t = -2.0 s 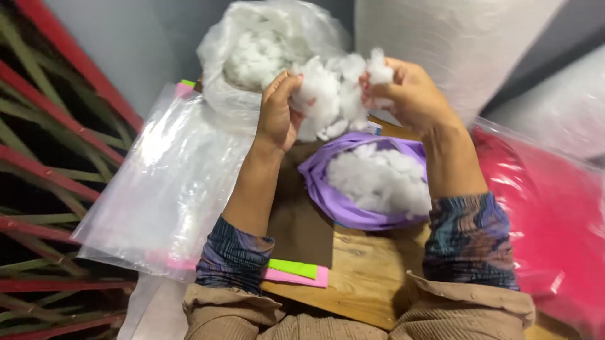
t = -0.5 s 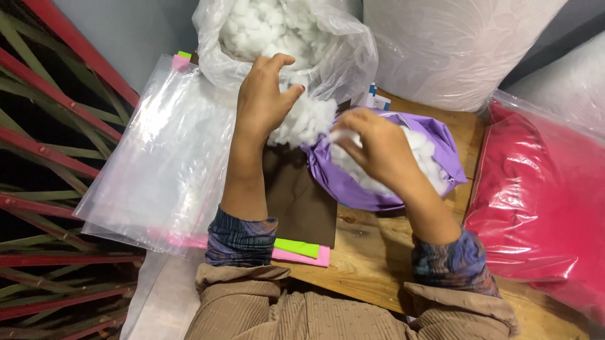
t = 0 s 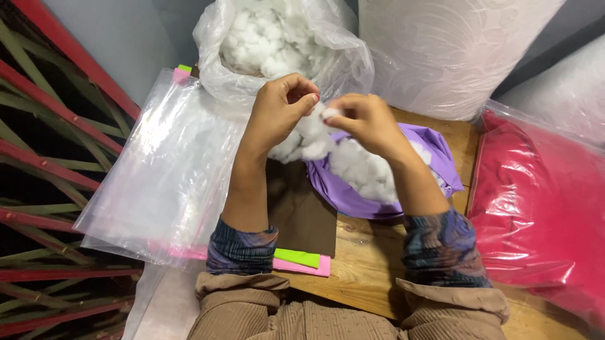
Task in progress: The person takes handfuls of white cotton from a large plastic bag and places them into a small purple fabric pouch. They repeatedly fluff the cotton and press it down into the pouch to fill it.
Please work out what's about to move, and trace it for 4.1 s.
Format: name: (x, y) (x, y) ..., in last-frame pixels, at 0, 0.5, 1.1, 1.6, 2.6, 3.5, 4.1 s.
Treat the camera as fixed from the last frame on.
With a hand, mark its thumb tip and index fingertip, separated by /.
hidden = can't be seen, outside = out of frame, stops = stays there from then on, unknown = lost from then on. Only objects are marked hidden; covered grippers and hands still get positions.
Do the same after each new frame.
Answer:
white cotton piece: (327, 116) (415, 107) (467, 134) (400, 151) (395, 135) (397, 145) (398, 142)
left hand: (315, 99)/(316, 93) (394, 145)/(397, 117) (382, 125)/(382, 119) (388, 140)/(389, 127) (380, 132)/(386, 125) (393, 133)/(391, 131) (387, 145)/(389, 132)
right hand: (326, 124)/(326, 117) (424, 114)/(422, 110) (473, 144)/(478, 130) (410, 152)/(412, 141) (398, 155)/(403, 118) (411, 156)/(410, 137) (403, 157)/(410, 134)

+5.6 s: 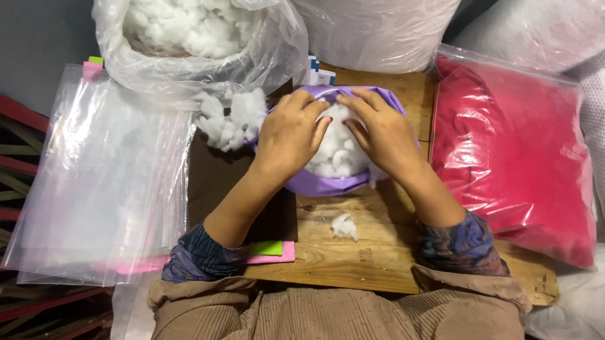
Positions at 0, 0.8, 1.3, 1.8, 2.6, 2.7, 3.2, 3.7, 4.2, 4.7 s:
white cotton clump: (232, 119) (232, 119) (232, 119) (232, 119) (232, 119) (242, 111) (226, 121) (224, 125) (221, 129) (221, 129)
white cotton handful: hidden hidden hidden hidden hidden hidden hidden (293, 109) (337, 105) (334, 94)
left hand: (326, 120)/(325, 107) (342, 143)/(348, 127) (318, 125)/(321, 112) (300, 134)/(304, 123) (279, 143)/(283, 111) (242, 124)/(238, 92) (225, 118)/(222, 96) (262, 98)/(256, 62) (329, 106)/(336, 76) (311, 89)/(317, 77)
right hand: (346, 122)/(338, 99) (370, 170)/(360, 148) (382, 136)/(380, 116) (346, 153)/(339, 118) (346, 164)/(341, 141) (330, 143)/(325, 123) (247, 138)/(232, 103) (306, 91)/(302, 80) (373, 84)/(371, 71) (370, 100)/(368, 65)

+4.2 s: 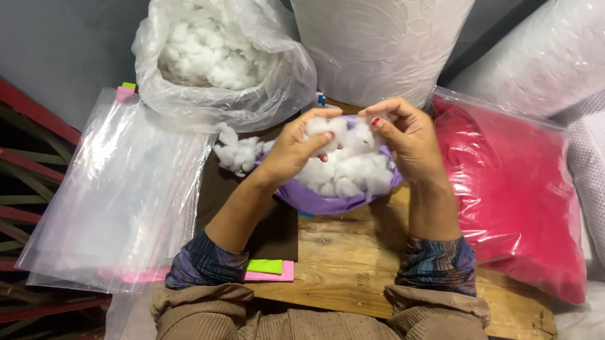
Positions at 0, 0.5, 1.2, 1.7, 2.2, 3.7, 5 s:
white cotton handful: (340, 135) (338, 125) (331, 124) (333, 126) (333, 130) (340, 132) (361, 141)
left hand: (333, 136)/(341, 110) (318, 120)/(324, 110) (318, 128)/(315, 104) (325, 124)/(319, 120) (321, 128)/(315, 120) (331, 131)/(320, 123) (324, 147)/(329, 120)
right hand: (372, 119)/(371, 108) (369, 132)/(368, 103) (366, 128)/(370, 94) (361, 133)/(362, 98) (352, 141)/(351, 126) (345, 162)/(346, 121) (364, 152)/(361, 129)

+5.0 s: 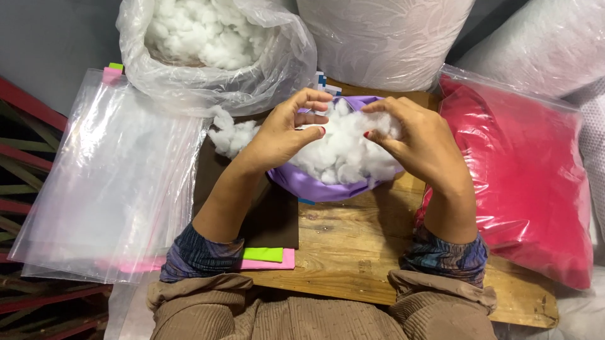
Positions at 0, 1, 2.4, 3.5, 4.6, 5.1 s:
white cotton handful: (364, 125) (362, 120) (342, 107) (389, 100) (397, 138) (392, 106)
left hand: (323, 132)/(330, 103) (305, 130)/(318, 120) (347, 120)/(323, 83) (298, 126)/(308, 103) (348, 150)/(350, 134) (341, 137)/(342, 136)
right hand: (367, 137)/(364, 112) (366, 138)/(361, 96) (353, 112)/(349, 80) (381, 100)/(377, 85) (379, 153)/(374, 137) (388, 114)/(400, 97)

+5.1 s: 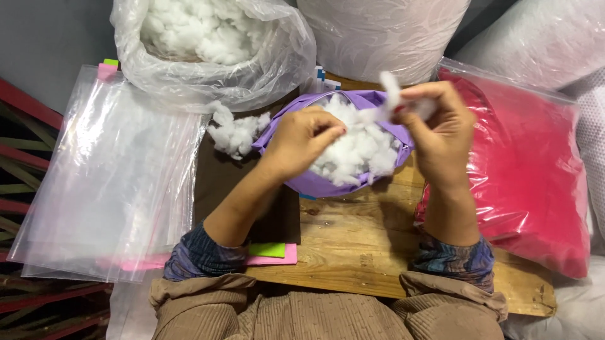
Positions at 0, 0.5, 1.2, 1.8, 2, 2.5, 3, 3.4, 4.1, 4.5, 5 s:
left hand: (343, 132)/(344, 131) (343, 164)/(340, 119) (340, 166)/(343, 114) (323, 159)/(331, 142) (324, 170)/(330, 126) (296, 143)/(304, 131) (311, 134)/(315, 112) (353, 160)/(357, 125) (338, 142)/(342, 115) (328, 145)/(330, 120) (326, 133)/(321, 105)
right hand: (390, 109)/(403, 91) (353, 166)/(341, 129) (377, 165)/(363, 118) (357, 140)/(354, 129) (378, 159)/(366, 118) (321, 159)/(318, 131) (352, 155)/(340, 134) (395, 159)/(392, 134) (366, 136)/(369, 130) (340, 137)/(343, 118) (334, 134)/(336, 110)

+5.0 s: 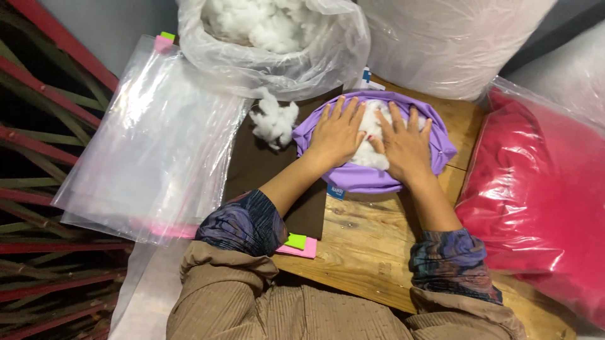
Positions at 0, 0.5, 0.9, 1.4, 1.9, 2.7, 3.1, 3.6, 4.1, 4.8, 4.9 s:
white cotton clump: (274, 120) (274, 120) (275, 106) (402, 92) (389, 103) (376, 92) (385, 108) (359, 97) (366, 92) (365, 92) (376, 103)
left hand: (363, 135)/(363, 106) (274, 70)/(266, 53) (264, 73)/(264, 60) (408, 107)/(397, 66) (382, 112)/(384, 97) (374, 105)/(376, 88) (380, 124)/(390, 81) (363, 107)/(371, 89) (370, 102)/(372, 77) (365, 98)/(366, 80) (371, 110)/(374, 93)
right hand: (371, 137)/(377, 114) (295, 146)/(290, 115) (286, 123)/(280, 111) (382, 130)/(395, 93) (428, 125)/(441, 95) (504, 106)/(519, 89) (402, 123)/(406, 97) (444, 114)/(446, 98) (377, 137)/(379, 131) (422, 123)/(425, 119) (400, 126)/(405, 119)

